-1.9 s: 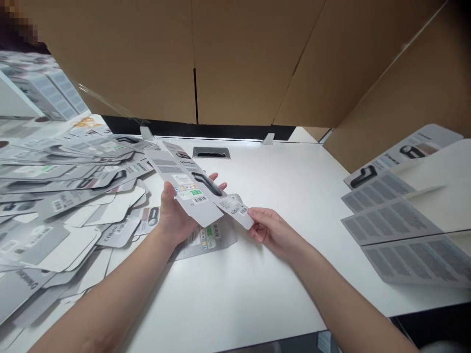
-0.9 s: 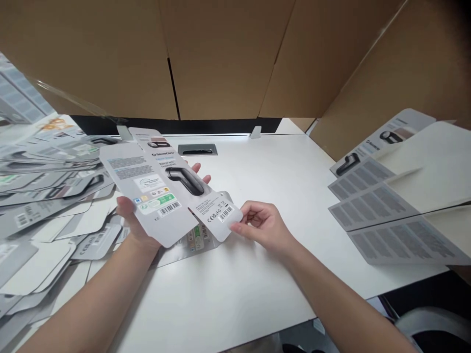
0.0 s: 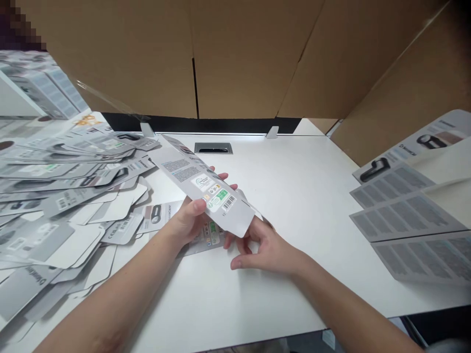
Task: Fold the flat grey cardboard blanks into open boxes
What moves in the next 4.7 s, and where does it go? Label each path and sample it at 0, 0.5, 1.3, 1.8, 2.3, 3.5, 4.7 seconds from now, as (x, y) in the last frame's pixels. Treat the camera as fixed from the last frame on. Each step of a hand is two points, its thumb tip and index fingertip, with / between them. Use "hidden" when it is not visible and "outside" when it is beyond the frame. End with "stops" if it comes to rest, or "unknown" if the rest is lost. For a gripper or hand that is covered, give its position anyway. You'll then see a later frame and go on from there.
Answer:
grey printed cardboard box blank: (204, 186) (201, 172) (221, 205) (226, 206) (212, 187) (209, 189) (236, 196)
left hand: (206, 199)/(217, 172) (216, 182)/(201, 167) (221, 183)/(216, 183) (222, 187)/(219, 182) (198, 174)/(193, 171) (194, 171)/(202, 174) (226, 206)/(228, 188)
right hand: (226, 270)/(219, 215) (255, 201)/(259, 211) (235, 220)/(234, 226) (240, 215)/(236, 218) (245, 219)/(246, 217) (241, 214)/(248, 223) (247, 210)/(233, 210)

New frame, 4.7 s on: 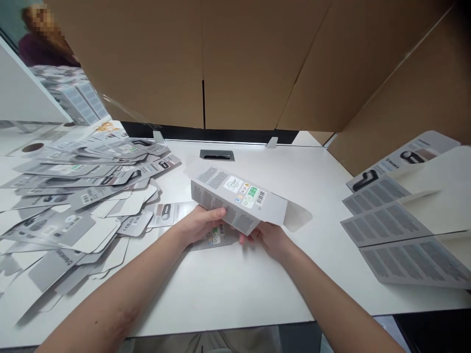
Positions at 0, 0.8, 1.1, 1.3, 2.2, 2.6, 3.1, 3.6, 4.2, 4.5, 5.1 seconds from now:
grey printed cardboard box blank: (235, 198) (212, 189) (215, 189) (217, 191) (225, 197) (192, 176) (197, 179) (204, 182) (202, 183) (211, 187) (217, 187)
left hand: (226, 206)/(228, 191) (208, 178)/(211, 179) (212, 180)/(219, 185) (217, 185)/(226, 191) (228, 197)/(232, 198) (185, 167)/(197, 166) (192, 170)/(205, 168) (200, 173)/(212, 172) (196, 168)/(208, 170) (206, 172)/(217, 174) (217, 180)/(226, 184)
right hand: (243, 210)/(232, 211) (246, 209)/(248, 212) (238, 219)/(245, 219) (234, 226)/(246, 216) (246, 218)/(259, 233) (255, 202)/(262, 205) (245, 206)/(246, 212) (244, 207)/(246, 224) (234, 222)/(239, 194) (239, 217)/(247, 188) (235, 218)/(249, 187)

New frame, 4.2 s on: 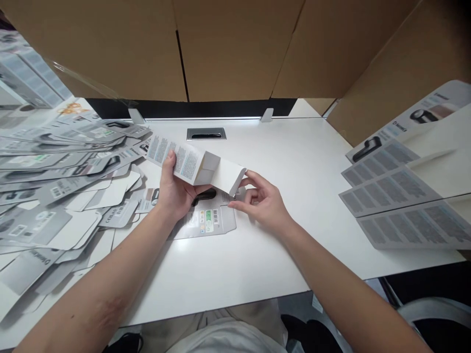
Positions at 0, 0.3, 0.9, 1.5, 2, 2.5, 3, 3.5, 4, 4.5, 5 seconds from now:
grey printed cardboard box blank: (187, 164) (199, 167) (205, 167) (207, 167) (208, 168) (209, 169) (205, 166) (204, 166) (203, 166) (204, 166) (213, 172)
left hand: (176, 146)/(194, 149) (190, 150)/(205, 153) (204, 159)/(216, 164) (208, 161)/(217, 167) (209, 162)/(218, 166) (210, 162)/(218, 164) (205, 159)/(212, 161) (205, 159)/(213, 161) (207, 160)/(212, 160) (208, 160)/(217, 163) (214, 166)/(227, 172)
right hand: (227, 204)/(232, 174) (232, 198)/(239, 165) (228, 199)/(241, 163) (227, 207)/(241, 177) (226, 207)/(242, 180) (227, 203)/(242, 172) (228, 200)/(243, 164) (223, 201)/(241, 165) (223, 201)/(238, 164) (225, 203)/(235, 168) (234, 198)/(237, 188)

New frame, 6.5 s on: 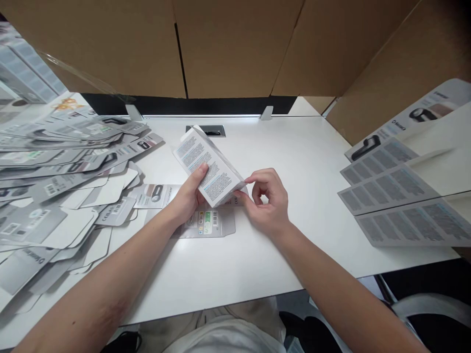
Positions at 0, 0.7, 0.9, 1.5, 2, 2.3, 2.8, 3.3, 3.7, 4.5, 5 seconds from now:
grey printed cardboard box blank: (209, 168) (209, 154) (243, 169) (329, 156) (336, 152) (370, 157) (366, 164) stops
grey printed cardboard box blank: (196, 221) (196, 221) (196, 221) (196, 221) (196, 221) (196, 221) (196, 221) (181, 209) (186, 217) (210, 210) (210, 214)
left hand: (206, 161)/(221, 164) (232, 193)/(221, 173) (236, 212)/(231, 181) (230, 203)/(224, 169) (229, 200)/(225, 171) (229, 200)/(226, 172) (230, 200)/(226, 176) (210, 197)/(197, 167) (210, 201)/(189, 187) (224, 188)/(211, 179) (225, 197)/(216, 184)
right hand: (236, 190)/(245, 185) (236, 194)/(259, 160) (227, 199)/(247, 162) (300, 156)/(341, 153) (261, 163)/(289, 136) (298, 151)/(314, 145) (314, 153)/(316, 156) (274, 162)/(278, 158) (234, 195)/(235, 180) (253, 182)/(244, 179) (238, 212)/(232, 197)

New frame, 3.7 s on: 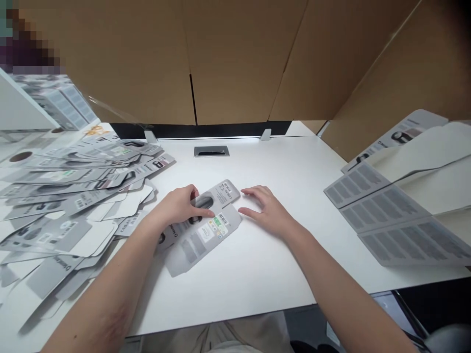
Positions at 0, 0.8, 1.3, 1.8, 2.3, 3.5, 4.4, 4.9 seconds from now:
grey printed cardboard box blank: (197, 228) (219, 221) (219, 225) (224, 202) (223, 200) (221, 196) (223, 178) (218, 180)
left hand: (217, 215)/(198, 201) (230, 202)/(218, 194) (231, 211)/(222, 199) (238, 239)/(231, 177) (226, 229)/(230, 174) (209, 196)/(225, 187) (210, 178)/(193, 164) (210, 178)/(201, 175)
right hand: (239, 210)/(240, 195) (256, 197)/(248, 194) (243, 224)/(238, 211) (244, 202)/(244, 191) (252, 204)/(243, 205) (281, 195)/(248, 200) (252, 196)/(252, 192) (247, 202)/(250, 200)

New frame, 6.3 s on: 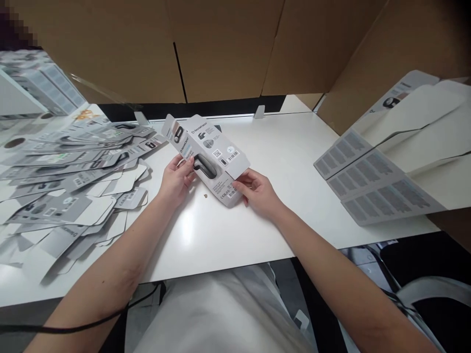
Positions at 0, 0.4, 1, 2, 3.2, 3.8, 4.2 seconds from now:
grey printed cardboard box blank: (208, 158) (203, 156) (204, 160) (217, 174) (195, 174) (208, 171) (211, 166)
left hand: (197, 157)/(186, 157) (194, 157)/(184, 156) (195, 144)/(205, 154) (219, 163)/(215, 160) (183, 148)/(197, 154) (201, 152)/(214, 162) (216, 164)/(217, 162)
right hand: (230, 185)/(231, 182) (224, 185)/(226, 178) (227, 189)/(227, 182) (232, 190)/(230, 151) (219, 202)/(228, 194) (220, 193)/(234, 193) (232, 183)/(235, 185)

